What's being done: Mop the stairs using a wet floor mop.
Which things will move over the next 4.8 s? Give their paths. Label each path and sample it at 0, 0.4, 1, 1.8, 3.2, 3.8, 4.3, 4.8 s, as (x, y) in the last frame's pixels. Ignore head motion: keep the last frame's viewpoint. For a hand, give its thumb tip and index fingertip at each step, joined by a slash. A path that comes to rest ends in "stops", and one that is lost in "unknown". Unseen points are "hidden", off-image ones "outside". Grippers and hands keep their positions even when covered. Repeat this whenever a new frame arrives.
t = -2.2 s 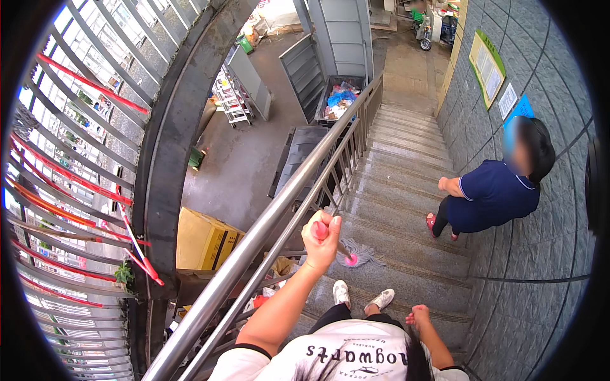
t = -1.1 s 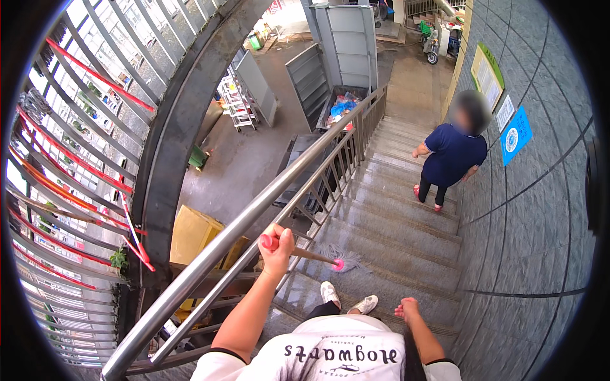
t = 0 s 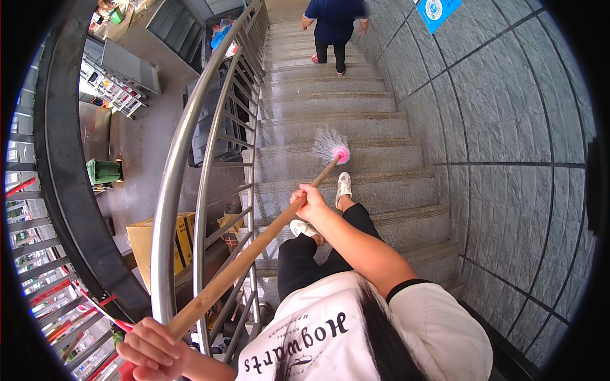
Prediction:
wooden-handled mop with pink and grey head: (289, 214) (344, 188) (350, 175) (381, 164) (394, 174) (287, 184) (315, 197) (324, 189)
left hand: (137, 374)/(153, 365) (259, 212)/(266, 224) (336, 197)/(328, 209) (370, 166)/(368, 173) (391, 183)/(389, 180) (327, 220)/(313, 225) (310, 239)/(302, 249) (316, 201)/(314, 202)
right hand: (298, 184)/(302, 190) (369, 166)/(371, 170) (336, 179)/(337, 180) (377, 166)/(378, 167) (391, 168)/(393, 169) (266, 197)/(268, 198) (310, 190)/(310, 194) (321, 189)/(322, 190)

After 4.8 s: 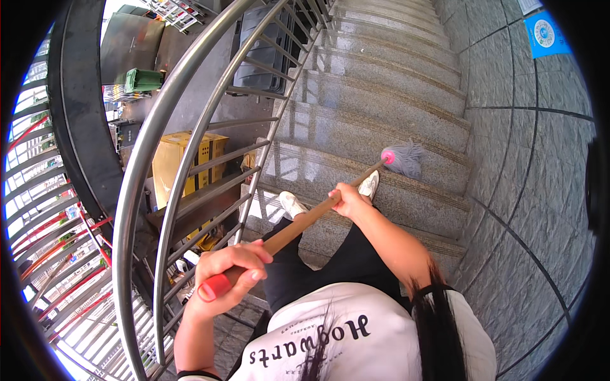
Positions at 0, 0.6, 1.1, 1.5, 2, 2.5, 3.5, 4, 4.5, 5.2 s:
wooden-handled mop with pink and grey head: (322, 208) (264, 193) (320, 215) (269, 199) (243, 221) (312, 198) (303, 201) (254, 197) (265, 196) (401, 207)
left hand: (263, 270)/(259, 271) (194, 358)/(168, 344) (261, 276)/(257, 275) (246, 298)/(243, 302) outside (250, 271)/(247, 271) (222, 250)/(225, 260) (201, 278)/(202, 284) (187, 269)/(191, 275) (379, 237)/(374, 240)
right hand: (334, 186)/(334, 187) (265, 174)/(265, 178) (335, 190)/(335, 192) (273, 182)/(274, 183) (252, 197)/(253, 201) (327, 179)/(328, 181) (316, 182)/(316, 185) (263, 182)/(263, 183) (268, 183)/(268, 188) (409, 190)/(409, 193)

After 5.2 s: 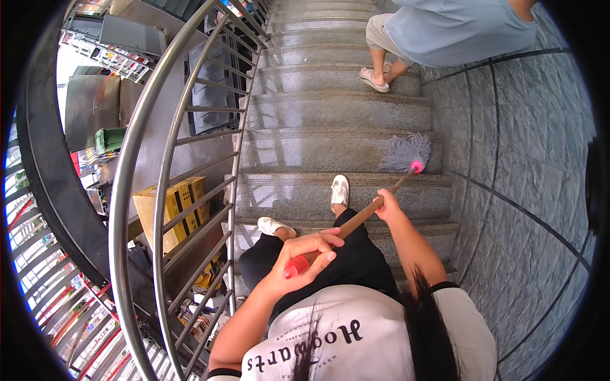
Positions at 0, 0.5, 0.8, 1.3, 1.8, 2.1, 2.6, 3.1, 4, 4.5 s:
wooden-handled mop with pink and grey head: (366, 212) (302, 206) (280, 195) (304, 152) (382, 122) (354, 130) (264, 122) (287, 111) (262, 145) (257, 156)
left hand: (332, 256)/(328, 259) (167, 251)/(179, 255) (158, 224)/(161, 225) (187, 191)/(187, 189) (356, 115)/(355, 115) (335, 142)/(331, 137) (294, 162)/(293, 150) (190, 156)/(188, 163) (243, 200)/(238, 208) (202, 201)/(199, 200)
right hand: (379, 189)/(379, 191) (343, 178)/(345, 180) (334, 167)/(336, 170) (334, 136)/(336, 137) (389, 123)/(390, 124) (353, 134)/(355, 134) (253, 134)/(256, 135) (292, 123)/(292, 128) (262, 153)/(263, 155) (258, 159)/(259, 162)

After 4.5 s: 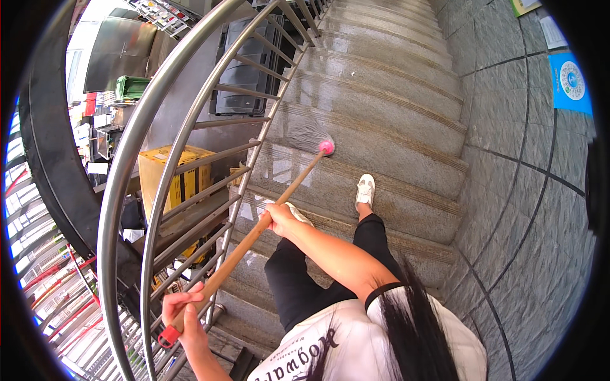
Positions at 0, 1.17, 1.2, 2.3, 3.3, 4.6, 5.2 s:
wooden-handled mop with pink and grey head: (263, 224) (262, 204) (263, 205) (398, 210) (346, 193) (417, 224) (419, 227)
left hand: (193, 303)/(189, 297) (243, 325)/(221, 310) (255, 327)/(232, 313) (355, 256)/(351, 255) (163, 346)/(174, 339) (283, 296)/(270, 290) (317, 349)/(293, 329)
right hand: (265, 205)/(266, 207) (257, 184)/(258, 187) (255, 184)/(257, 186) (400, 194)/(400, 196) (325, 178)/(324, 183) (424, 203)/(423, 207) (411, 201)/(410, 207)

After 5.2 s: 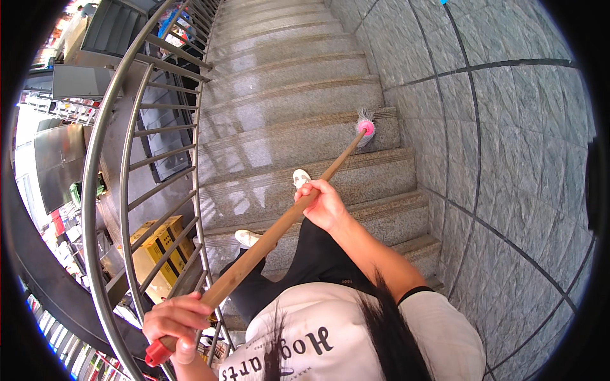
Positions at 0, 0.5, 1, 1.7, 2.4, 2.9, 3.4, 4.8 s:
wooden-handled mop with pink and grey head: (299, 207) (291, 215) (338, 173) (336, 151) (320, 189) (331, 189) (335, 181) (328, 181)
left hand: (195, 340)/(193, 330) (165, 316)/(174, 315) (304, 213)/(303, 213) (304, 238)/(301, 232) (241, 265)/(223, 223) (278, 276)/(276, 275) (287, 268)/(284, 266) (267, 259)/(265, 256)
right hand: (312, 181)/(313, 186) (314, 184)/(314, 190) (347, 151)/(350, 153) (342, 123)/(344, 128) (328, 169)/(328, 173) (323, 186)/(327, 187) (331, 172)/(337, 172) (321, 176)/(323, 179)

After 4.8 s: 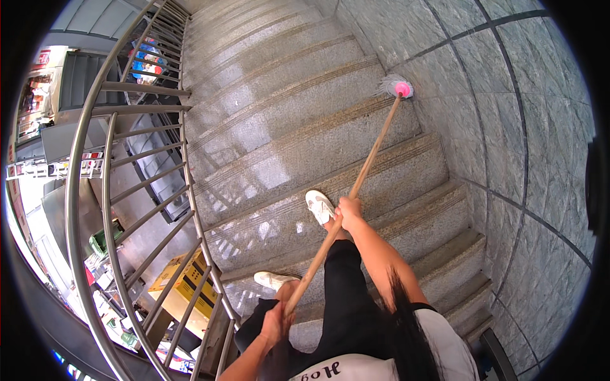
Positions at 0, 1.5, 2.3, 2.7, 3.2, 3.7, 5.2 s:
wooden-handled mop with pink and grey head: (347, 206) (323, 238) (191, 350) outside (188, 361) (169, 353) (191, 258)
left hand: (291, 316)/(287, 312) (246, 326)/(251, 321) outside unknown
right hand: (338, 199)/(340, 203) (340, 193)/(340, 197) (196, 305)/(200, 306) (236, 309)/(245, 312) (404, 142)/(400, 138) (342, 178)/(341, 173) (229, 189)/(233, 190)

